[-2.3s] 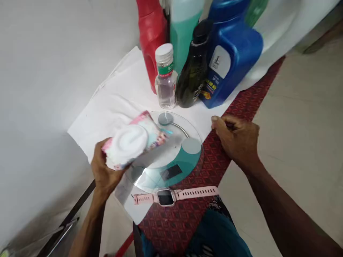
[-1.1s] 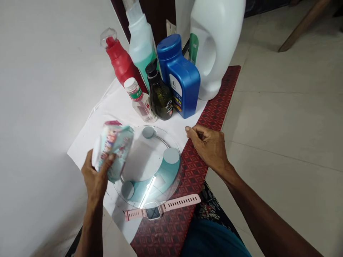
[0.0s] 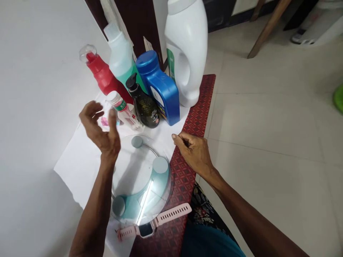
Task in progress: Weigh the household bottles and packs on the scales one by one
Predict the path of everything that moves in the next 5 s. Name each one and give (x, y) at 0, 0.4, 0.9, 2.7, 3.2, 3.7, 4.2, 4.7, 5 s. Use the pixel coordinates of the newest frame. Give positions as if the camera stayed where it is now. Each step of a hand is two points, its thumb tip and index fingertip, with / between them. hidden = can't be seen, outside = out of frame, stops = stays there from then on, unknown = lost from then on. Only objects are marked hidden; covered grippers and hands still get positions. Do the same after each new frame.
dark olive pump bottle: (144, 104) (146, 107) (113, 140) (54, 162) (48, 148) stops
small clear water bottle: (125, 112) (125, 112) (125, 112) (125, 112) (125, 112) (125, 112) (124, 112) (98, 158) (104, 165)
left hand: (114, 111)/(97, 103) (148, 85)/(135, 75) (99, 122)/(78, 107) (66, 157)/(56, 160) (61, 146)/(51, 150) unknown
right hand: (172, 135)/(179, 149) (172, 135)/(179, 149) (173, 137)/(179, 150) (167, 142)/(173, 148) unknown

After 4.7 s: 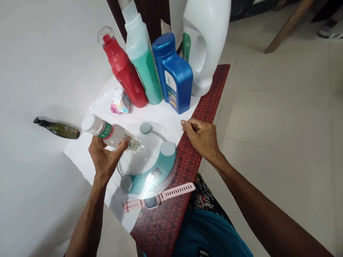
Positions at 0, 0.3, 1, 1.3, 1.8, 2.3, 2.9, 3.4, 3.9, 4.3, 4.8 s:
pack of wet wipes: (121, 101) (121, 101) (121, 101) (121, 101) (121, 101) (121, 101) (121, 101) (120, 98) (103, 118) (127, 154) (127, 154)
small clear water bottle: (113, 134) (119, 140) (116, 143) (69, 154) (57, 142) (55, 139) stops
left hand: (128, 136)/(112, 132) (135, 145)/(119, 135) (130, 149)/(117, 143) (84, 153)/(72, 157) (70, 142)/(59, 146) (68, 141)/(56, 142) (111, 123)/(94, 117) (127, 105)/(112, 101) (103, 127)/(91, 127) (129, 170)/(110, 156) (134, 166)/(108, 150)
right hand: (182, 121)/(187, 135) (180, 123)/(183, 134) (180, 122)/(184, 134) (179, 124)/(183, 134) (178, 125)/(182, 134) (177, 125)/(181, 133) (178, 121)/(183, 134) (181, 120)/(185, 134) (181, 120)/(186, 134) (177, 123)/(183, 135) (176, 126)/(182, 135)

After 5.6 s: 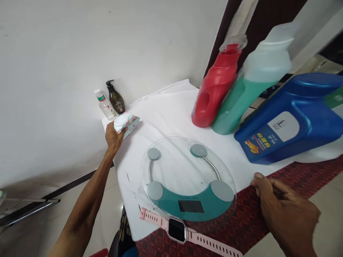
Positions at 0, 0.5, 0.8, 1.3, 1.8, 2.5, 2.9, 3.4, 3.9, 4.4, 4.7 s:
pack of wet wipes: (126, 124) (128, 107) stops
red detergent bottle: (215, 86) (215, 86) (215, 86) (219, 78) (221, 81) (206, 118) (193, 141) (189, 138) (169, 108) (151, 92) (148, 86)
left hand: (124, 128)/(117, 121) (131, 111)/(120, 107) (161, 102)/(146, 91) (220, 93)/(207, 84) (218, 86)/(203, 95) (200, 134)/(174, 137) (188, 161)/(159, 164) (169, 166)/(158, 159) (164, 122)/(146, 135) (152, 91)/(144, 101) (151, 90)/(143, 95)
right hand: (255, 176)/(253, 184) (255, 170)/(254, 186) (259, 170)/(259, 190) (273, 173)/(269, 194) (281, 174)/(276, 195) (271, 173)/(265, 191) (268, 172)/(260, 189) (263, 174)/(259, 188) (265, 171)/(256, 184) (270, 171)/(258, 185) (268, 170)/(261, 188)

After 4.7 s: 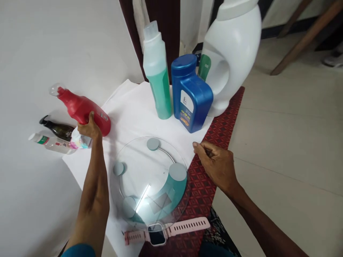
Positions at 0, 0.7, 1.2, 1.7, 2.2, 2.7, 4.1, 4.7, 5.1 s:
red detergent bottle: (86, 112) (80, 105) stops
translucent jug of green liquid: (158, 73) (158, 73) (148, 80) (106, 107) (107, 173) (101, 174) (60, 143) (67, 137) (67, 137)
left hand: (92, 113)/(86, 121) (151, 87)/(141, 92) (148, 70)/(145, 88) (98, 113)/(90, 134) (99, 195)/(92, 218) (62, 239)/(94, 200) (51, 142)/(54, 152) unknown
right hand: (193, 143)/(197, 158) (196, 143)/(201, 159) (198, 142)/(203, 158) (196, 143)/(201, 158) (195, 145)/(200, 160) (193, 145)/(197, 158) (190, 144)/(194, 157) (195, 144)/(200, 158) (202, 143)/(207, 158)

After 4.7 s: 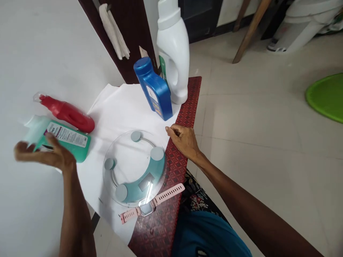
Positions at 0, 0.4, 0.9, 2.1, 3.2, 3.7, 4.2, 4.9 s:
blue shampoo bottle: (154, 90) (156, 87) (151, 89) (108, 150) (71, 157) (72, 143) (79, 138) (79, 138)
beige conditioner tube: (144, 53) (144, 53) (144, 53) (144, 53) (144, 53) (144, 53) (144, 53) (145, 74)
right hand: (166, 128)/(173, 139) (170, 125)/(177, 137) (171, 125)/(179, 136) (166, 129)/(171, 140) (166, 128)/(171, 139) (165, 127)/(171, 138) (169, 125)/(177, 137) (172, 124)/(180, 136)

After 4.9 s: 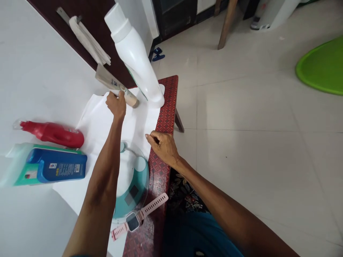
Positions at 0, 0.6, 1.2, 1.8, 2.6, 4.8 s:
beige conditioner tube: (117, 87) (59, 177) (73, 184) (74, 181) (50, 178) (64, 133)
left hand: (123, 89)/(121, 92) (77, 183)/(77, 180) (90, 194)/(90, 188) (96, 183)/(97, 180) (68, 177)/(62, 181) (71, 130)/(53, 133)
right hand: (145, 135)/(156, 145) (144, 139)/(152, 148) (143, 140)/(150, 149) (143, 139)/(150, 148) (143, 139)/(149, 149) (144, 137)/(153, 148)

